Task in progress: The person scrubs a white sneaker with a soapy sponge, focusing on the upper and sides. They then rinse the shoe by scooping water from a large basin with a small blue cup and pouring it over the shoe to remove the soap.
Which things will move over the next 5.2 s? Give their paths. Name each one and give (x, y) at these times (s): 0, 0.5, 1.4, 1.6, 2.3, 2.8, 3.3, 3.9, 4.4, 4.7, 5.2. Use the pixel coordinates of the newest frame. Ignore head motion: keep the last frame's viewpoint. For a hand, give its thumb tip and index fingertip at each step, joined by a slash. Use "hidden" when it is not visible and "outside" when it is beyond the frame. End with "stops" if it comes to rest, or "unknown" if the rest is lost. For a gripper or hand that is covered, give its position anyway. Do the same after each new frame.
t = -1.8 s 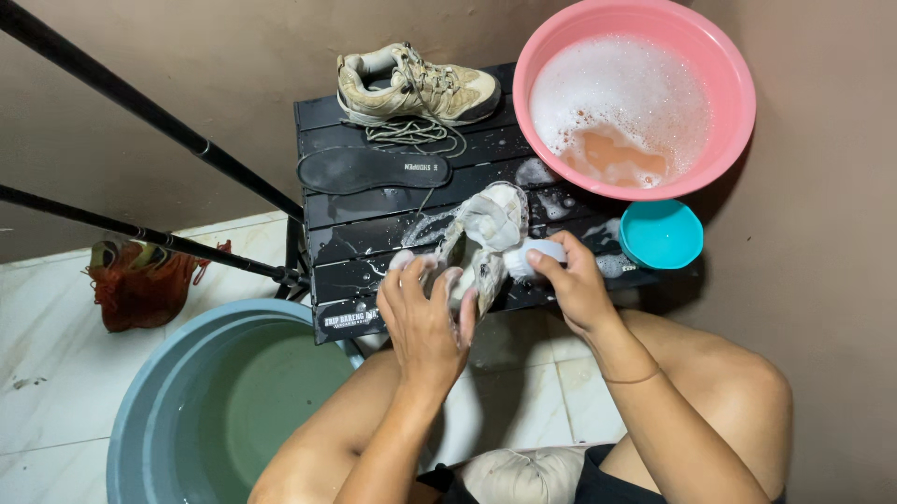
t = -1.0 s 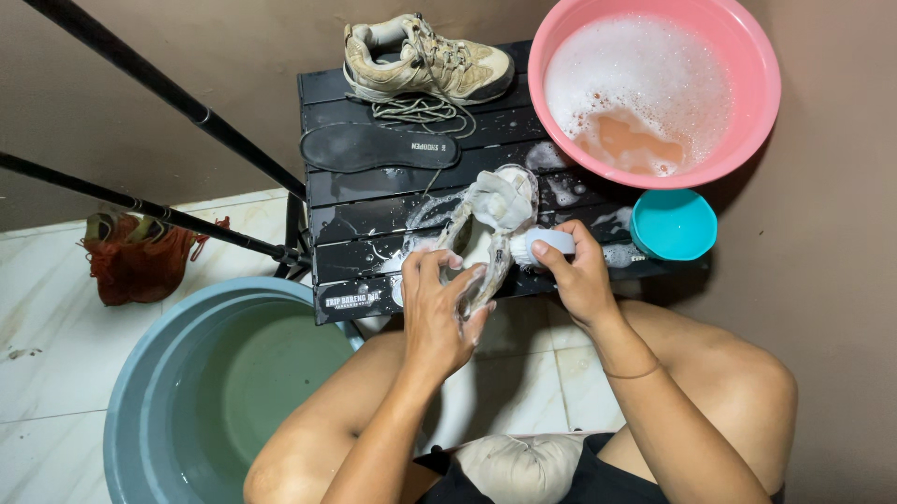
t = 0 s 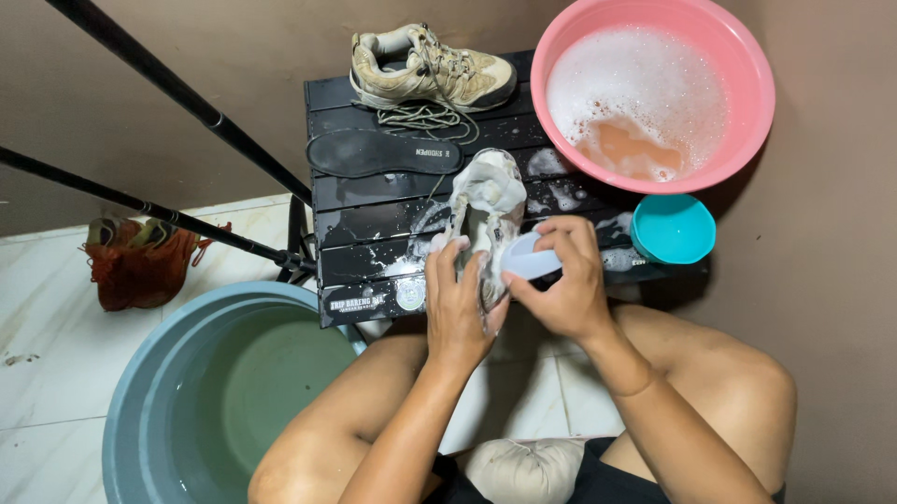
white unlaced sneaker: (485, 224) (492, 220) (492, 220) (493, 218) (495, 217) (497, 218) (503, 220) stops
pale blue scrub brush: (530, 258) (529, 259) (528, 258) (523, 266) (519, 281) (512, 301) (506, 316) (519, 281) (508, 304) (516, 282) (510, 297)
left hand: (502, 293)/(483, 256) (497, 302)/(497, 258) (495, 305)/(497, 255) (490, 307)/(496, 255) (487, 309)/(501, 251) (482, 306)/(498, 256) (485, 310)/(504, 254) (484, 309)/(503, 253) (481, 312)/(504, 255) (487, 311)/(504, 252) (489, 312)/(504, 252)
right hand: (504, 276)/(539, 258) (508, 282)/(536, 256) (508, 279)/(537, 254) (504, 296)/(519, 243) (497, 320)/(515, 286) (494, 342)/(508, 307) (488, 362)/(501, 322) (497, 320)/(522, 286) (483, 346)/(506, 309) (494, 319)/(521, 286) (490, 340)/(513, 303)

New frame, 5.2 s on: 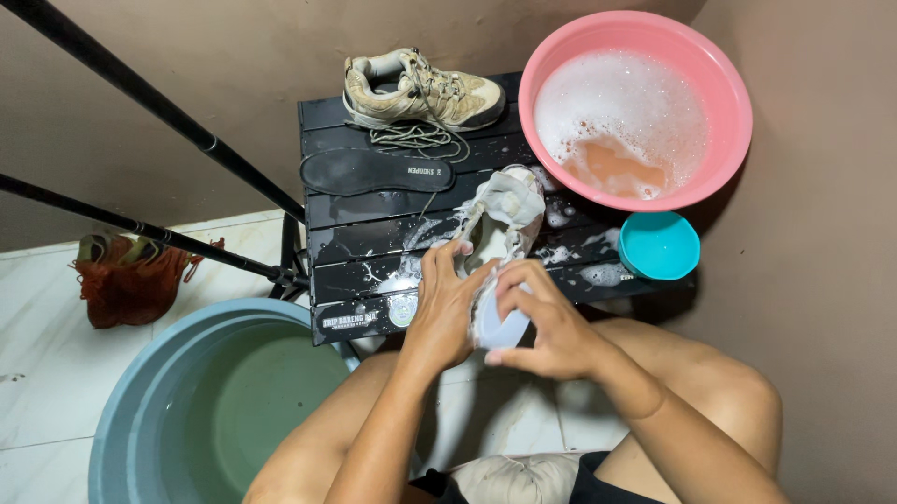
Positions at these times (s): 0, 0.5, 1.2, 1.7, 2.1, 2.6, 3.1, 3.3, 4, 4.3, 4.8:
white unlaced sneaker: (498, 235) (500, 236) (501, 236) (501, 233) (504, 226) (499, 235) (495, 234) (487, 230) (474, 234) (473, 244) (471, 254)
pale blue scrub brush: (502, 315) (503, 316) (540, 255) (531, 267) (510, 287) (561, 260) (547, 263) (543, 263) (545, 268) (552, 248) (521, 263)
left hand: (482, 329)/(496, 270) (486, 330)/(496, 269) (485, 322)/(496, 261) (484, 322)/(490, 251) (485, 323)/(488, 243) (503, 315)/(452, 254) (504, 300)/(449, 259) (487, 291)/(437, 251) (449, 292)/(407, 235) (467, 311)/(411, 242) (475, 321)/(424, 263)
right hand: (482, 358)/(505, 321) (484, 360)/(506, 322) (515, 277)/(553, 257) (505, 287)/(535, 266) (504, 324)/(507, 291) (550, 270)/(572, 251) (540, 267)/(557, 255) (540, 263)/(553, 252) (536, 273)/(552, 260) (535, 254)/(562, 242) (504, 271)/(526, 255)

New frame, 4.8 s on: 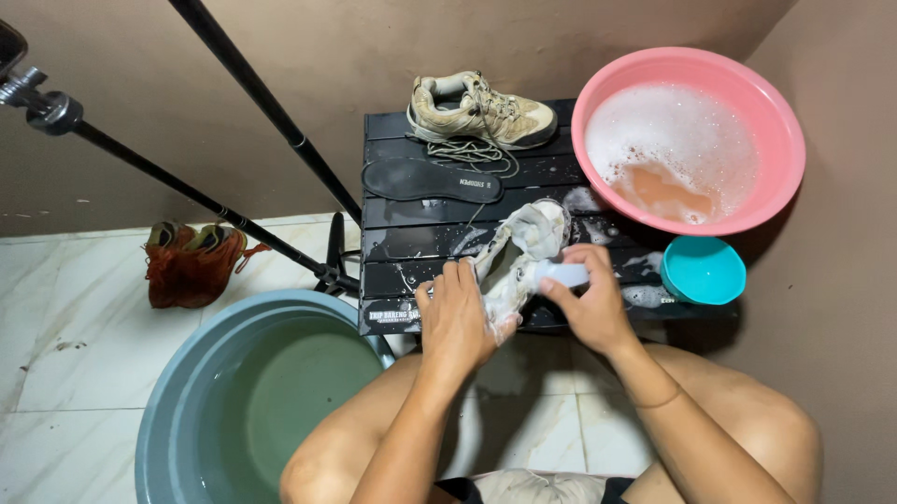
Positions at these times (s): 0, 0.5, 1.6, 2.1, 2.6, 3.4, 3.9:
white unlaced sneaker: (514, 260) (525, 273) (494, 251) (498, 253) (501, 258) (514, 255) (527, 261)
pale blue scrub brush: (561, 276) (585, 262) (593, 250) (558, 259) (554, 247) (561, 254) (593, 299)
left hand: (513, 325)/(469, 265) (526, 344)/(479, 281) (463, 308)/(433, 252) (501, 307)/(481, 274) (513, 313)/(508, 297) (514, 304)/(504, 255) (485, 322)/(478, 252)
right hand: (543, 281)/(566, 268) (566, 269)/(594, 262) (576, 250)/(604, 238) (535, 263)/(559, 243) (531, 251)/(560, 238) (541, 261)/(575, 253) (573, 309)/(597, 297)

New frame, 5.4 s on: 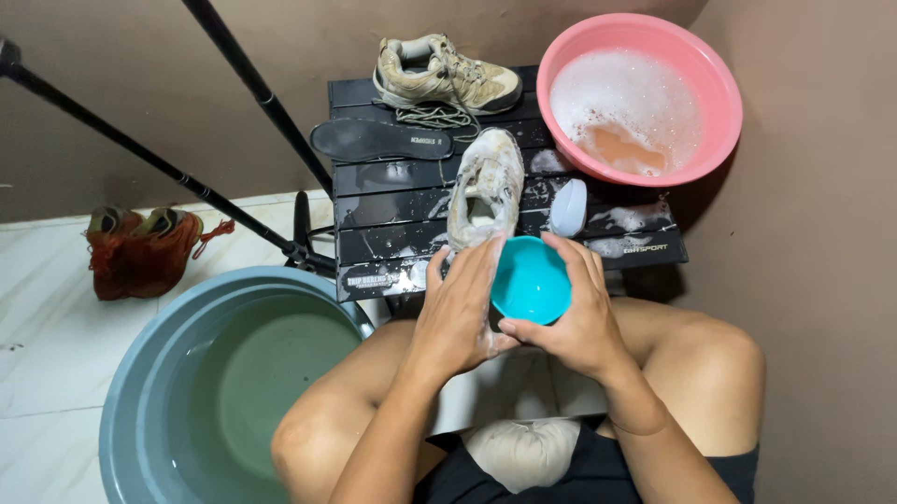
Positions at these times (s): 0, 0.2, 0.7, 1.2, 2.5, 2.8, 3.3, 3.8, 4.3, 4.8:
small turquoise cup: (530, 281) (480, 276) (269, 319) (289, 406) (509, 190) (543, 160) (545, 166) (534, 163) (492, 173) (471, 156)
left hand: (517, 340)/(503, 239) (464, 328)/(446, 225) (308, 356)/(218, 288) (277, 409)/(258, 394) (522, 254)/(458, 140) (508, 203)/(495, 220) (474, 176)/(480, 182) (500, 173)/(486, 175) (502, 215)/(463, 138) (475, 209)/(440, 116)
right hand: (502, 331)/(547, 236) (452, 330)/(495, 230) (409, 355)/(408, 295) (426, 371)/(419, 335) (539, 200)/(535, 162) (571, 169)/(580, 130) (570, 179)/(576, 142) (563, 171)/(557, 149) (533, 180)/(519, 170) (511, 175)/(524, 191)

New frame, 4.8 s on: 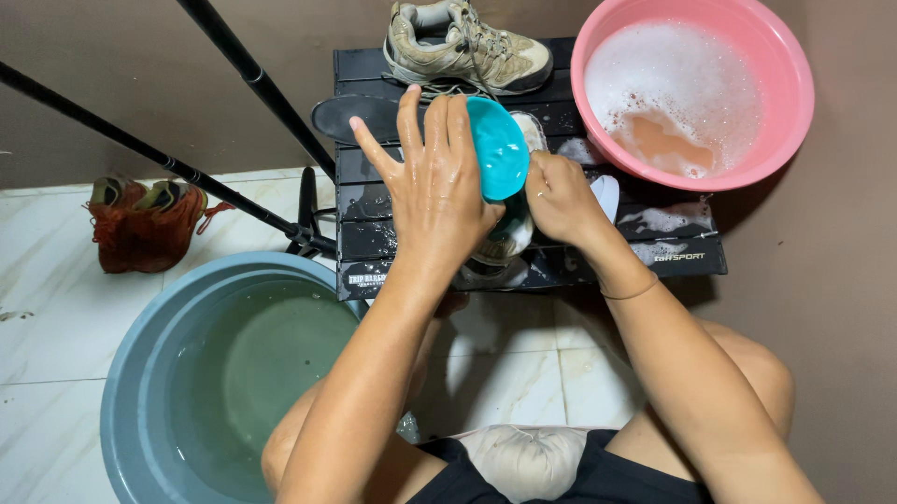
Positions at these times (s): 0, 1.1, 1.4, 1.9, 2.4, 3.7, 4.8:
small turquoise cup: (492, 148) (477, 184) (394, 214) (282, 391) (299, 378) (573, 172) (589, 170)
left hand: (494, 207)/(458, 101) (473, 201)/(490, 170) (423, 255)/(356, 174) (275, 399)/(246, 381) (325, 393)/(273, 372) (492, 216)/(503, 185) (503, 182)/(495, 136)
right hand: (535, 166)/(549, 185) (509, 212)/(525, 160) (449, 240)/(438, 210) (365, 330)/(351, 312) (384, 337)/(370, 326) (548, 211)/(593, 130) (567, 218)/(606, 106)

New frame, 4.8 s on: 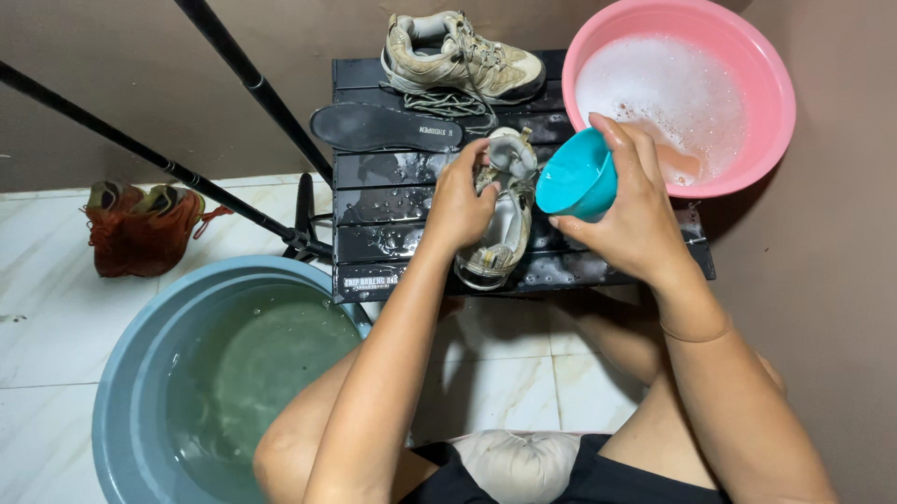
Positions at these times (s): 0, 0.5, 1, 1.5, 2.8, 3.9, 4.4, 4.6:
white unlaced sneaker: (500, 210) (485, 190) (485, 190) (485, 190) (485, 190) (506, 204) stops
small turquoise cup: (577, 176) (528, 221) (294, 297) hidden (515, 203) (576, 191) (588, 190) (584, 197)
left hand: (495, 188)/(487, 143) (502, 297)/(489, 182) (318, 340)/(266, 261) (290, 416)/(284, 397) (546, 256)/(482, 149) (500, 184)/(503, 185) (520, 185)/(512, 186) (514, 196)/(512, 200)
right hand: (556, 223)/(594, 114) (511, 278)/(558, 172) (387, 331)/(363, 238) (377, 357)/(353, 309) (507, 242)/(536, 158) (547, 230)/(601, 149) (558, 229)/(615, 149) (556, 243)/(609, 155)

